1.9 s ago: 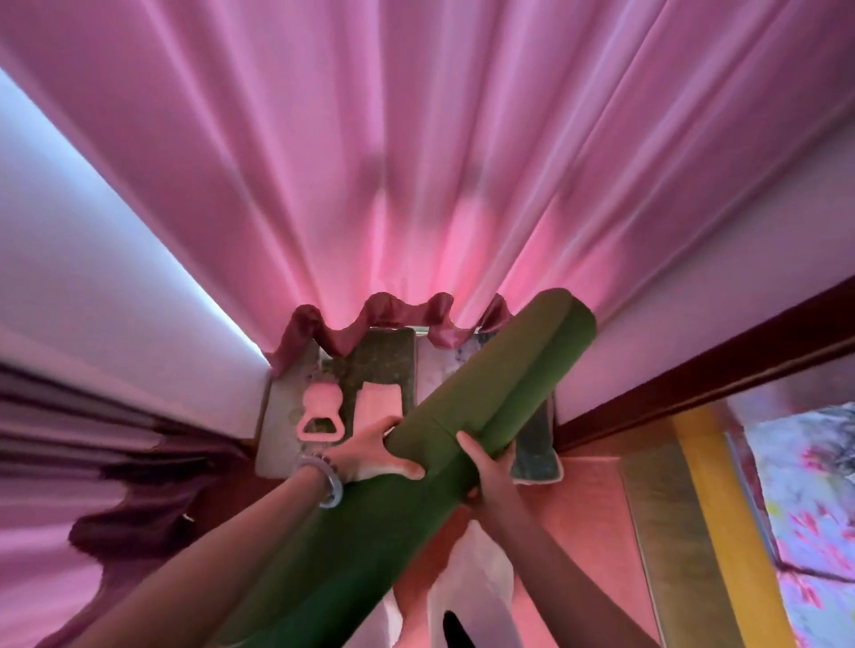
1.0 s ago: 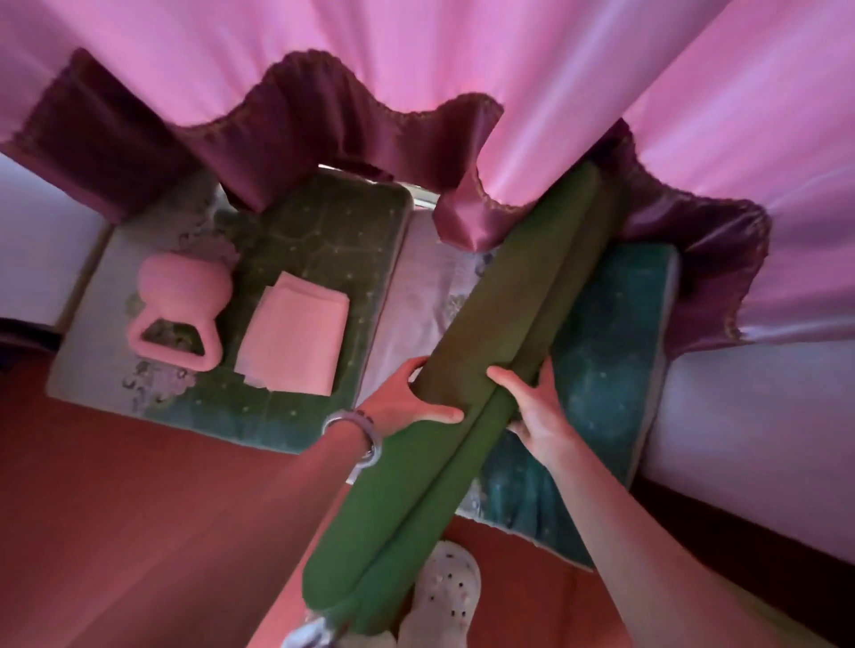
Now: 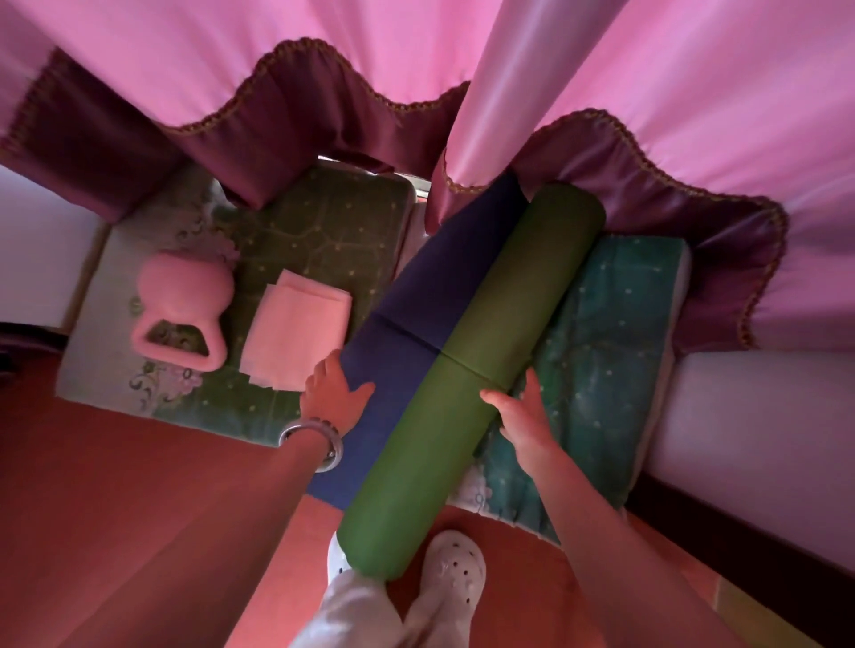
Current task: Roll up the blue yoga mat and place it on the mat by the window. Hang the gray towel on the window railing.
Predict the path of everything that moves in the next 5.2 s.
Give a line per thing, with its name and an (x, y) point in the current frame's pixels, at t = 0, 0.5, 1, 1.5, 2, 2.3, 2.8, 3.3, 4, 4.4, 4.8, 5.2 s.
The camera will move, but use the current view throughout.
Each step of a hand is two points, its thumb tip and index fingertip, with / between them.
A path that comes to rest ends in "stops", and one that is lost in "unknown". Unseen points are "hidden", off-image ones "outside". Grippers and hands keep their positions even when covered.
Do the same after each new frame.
green and blue yoga mat: (464, 367) (499, 420) (499, 420) (499, 420) hidden hidden hidden hidden hidden hidden hidden hidden
left hand: (370, 383)/(334, 353) (444, 415)/(416, 312) unknown
right hand: (480, 393)/(524, 366) (526, 469)/(560, 361) unknown

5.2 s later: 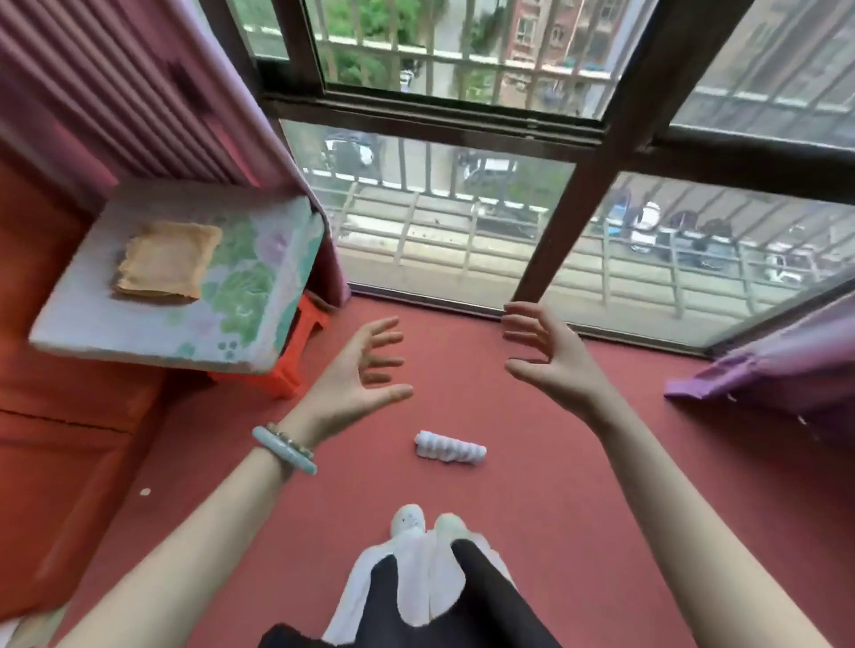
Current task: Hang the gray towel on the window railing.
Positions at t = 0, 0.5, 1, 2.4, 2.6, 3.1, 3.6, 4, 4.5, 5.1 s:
gray striped towel: (450, 449) (450, 449) (451, 453) (464, 389) (473, 349) (440, 236) (463, 141) (457, 50) outside (445, 116)
left hand: (415, 393)/(400, 319) (428, 423)/(425, 403) (427, 461)/(429, 455) (411, 372)/(410, 370) (413, 314)/(413, 313) (376, 152)/(377, 155) (392, 93)/(392, 99) outside outside (391, 115)/(391, 116)
right hand: (509, 365)/(506, 311) (485, 422)/(482, 407) (470, 462)/(473, 457) (519, 389)/(516, 387) (544, 340)/(543, 335) (541, 192)/(526, 194) (530, 95)/(519, 96) outside outside (496, 121)/(495, 121)

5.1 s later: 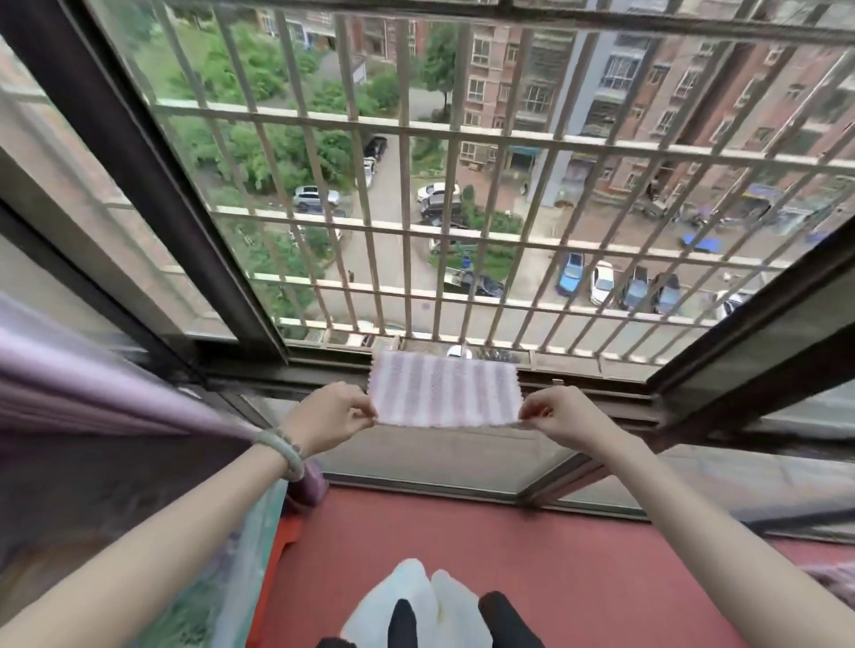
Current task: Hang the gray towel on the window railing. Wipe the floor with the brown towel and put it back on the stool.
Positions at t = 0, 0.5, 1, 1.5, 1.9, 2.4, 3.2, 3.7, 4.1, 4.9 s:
brown towel: (70, 592) (70, 592) (70, 592) (70, 592) (70, 592) (70, 592) (70, 592) (70, 592) (72, 600) outside
left hand: (374, 421)/(375, 419) (397, 422)/(383, 393) (426, 396)/(409, 359) (427, 399)/(404, 366) (277, 502)/(237, 461) outside outside outside (17, 622)/outside outside
right hand: (523, 425)/(521, 425) (514, 429)/(506, 414) (477, 399)/(488, 366) (460, 394)/(466, 364) (346, 463)/(331, 421) outside outside (52, 618)/(91, 562) (83, 614)/(114, 600) outside

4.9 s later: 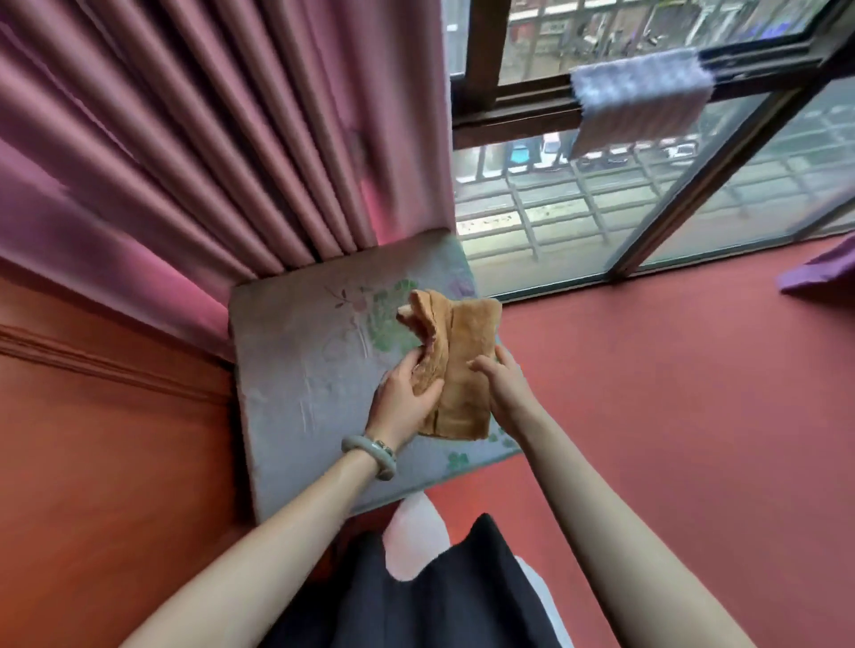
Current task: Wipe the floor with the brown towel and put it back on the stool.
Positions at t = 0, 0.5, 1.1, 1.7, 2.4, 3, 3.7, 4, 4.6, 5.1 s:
brown towel: (454, 363) (746, 528) outside (650, 624) (614, 542) (684, 565) (625, 486) (703, 560) (615, 443) (717, 610)
left hand: (442, 379)/(433, 349) (724, 591)/(754, 538) (729, 621)/(715, 577) (589, 486)/(595, 467) (592, 468)/(601, 452) (585, 462)/(599, 451) (586, 463)/(598, 441) (594, 470)/(601, 446) (595, 483)/(600, 446) (596, 484)/(600, 446)
right hand: (465, 367)/(466, 351) (751, 527)/(747, 511) outside (659, 618)/(663, 619) (605, 541)/(629, 538) (688, 566)/(702, 567) (630, 489)/(640, 480) (709, 558)/(719, 563) (622, 447)/(629, 440) (725, 611)/(734, 619)

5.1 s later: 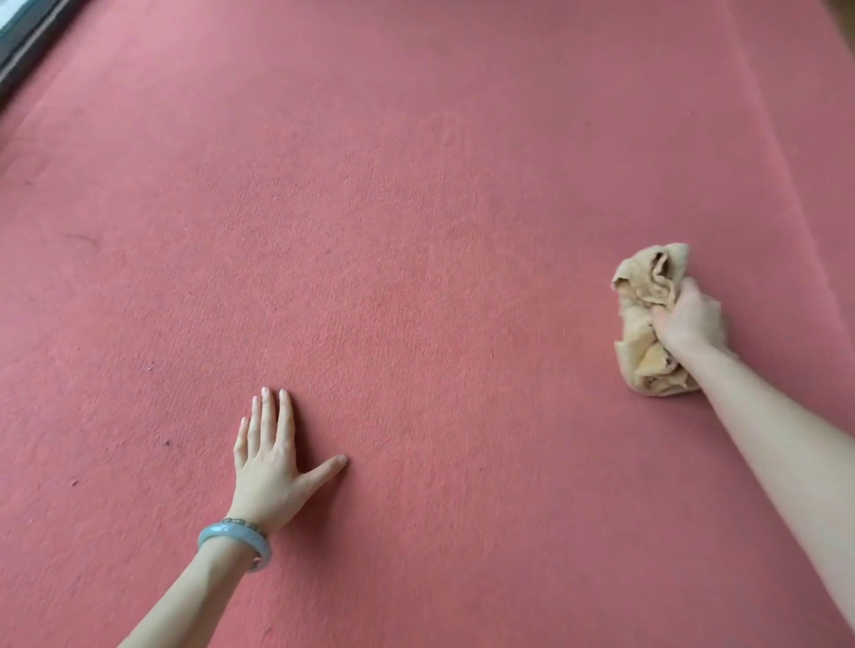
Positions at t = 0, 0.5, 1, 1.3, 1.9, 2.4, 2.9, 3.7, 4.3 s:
brown towel: (655, 321) (457, 429) (704, 174) (676, 190) (384, 221) (607, 162) (412, 121) (417, 80) (595, 19)
left hand: (348, 456)/(282, 388) (357, 432)/(288, 367) (377, 206)/(312, 91) (370, 200)/(323, 141) (334, 207)/(322, 167) (384, 132)/(379, 101) (385, 88)/(374, 81) (399, 99)/(378, 90) (428, 70)/(394, 78)
right hand: (662, 307)/(675, 299) (464, 426)/(453, 396) (703, 150)/(699, 132) (677, 172)/(687, 152) (390, 222)/(382, 204) (617, 144)/(628, 141) (418, 122)/(415, 102) (415, 75)/(414, 65) (596, 3)/(601, 3)

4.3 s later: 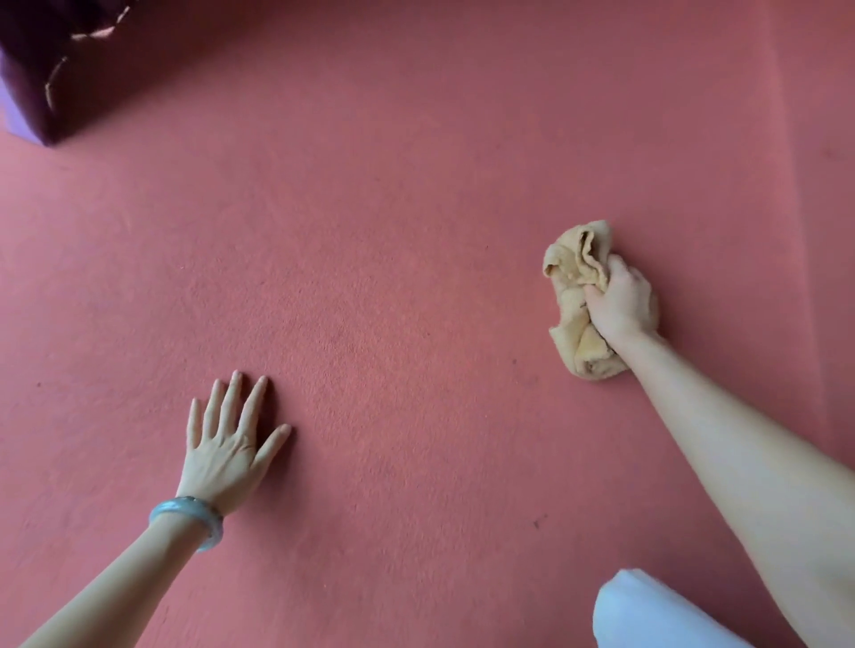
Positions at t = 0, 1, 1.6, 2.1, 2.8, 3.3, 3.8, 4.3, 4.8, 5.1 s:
brown towel: (585, 299) (560, 212) (549, 216) (306, 229) (515, 144) (336, 124) (594, 56) (412, 40) (667, 56) (656, 68)
left hand: (287, 424)/(262, 381) (362, 382)/(306, 327) (340, 354)/(309, 344) (299, 248)/(267, 227) (337, 195)/(306, 186) (350, 188)/(307, 180) (453, 102)/(410, 88) (452, 89)/(404, 76) (509, 73)/(467, 61) (487, 110)/(454, 81)
right hand: (589, 283)/(600, 273) (560, 197)/(567, 185) (530, 204)/(548, 175) (302, 221)/(305, 200) (508, 134)/(524, 119) (340, 119)/(337, 104) (594, 42)/(613, 30) (417, 33)/(416, 24) (662, 45)/(682, 39) (651, 56)/(672, 43)

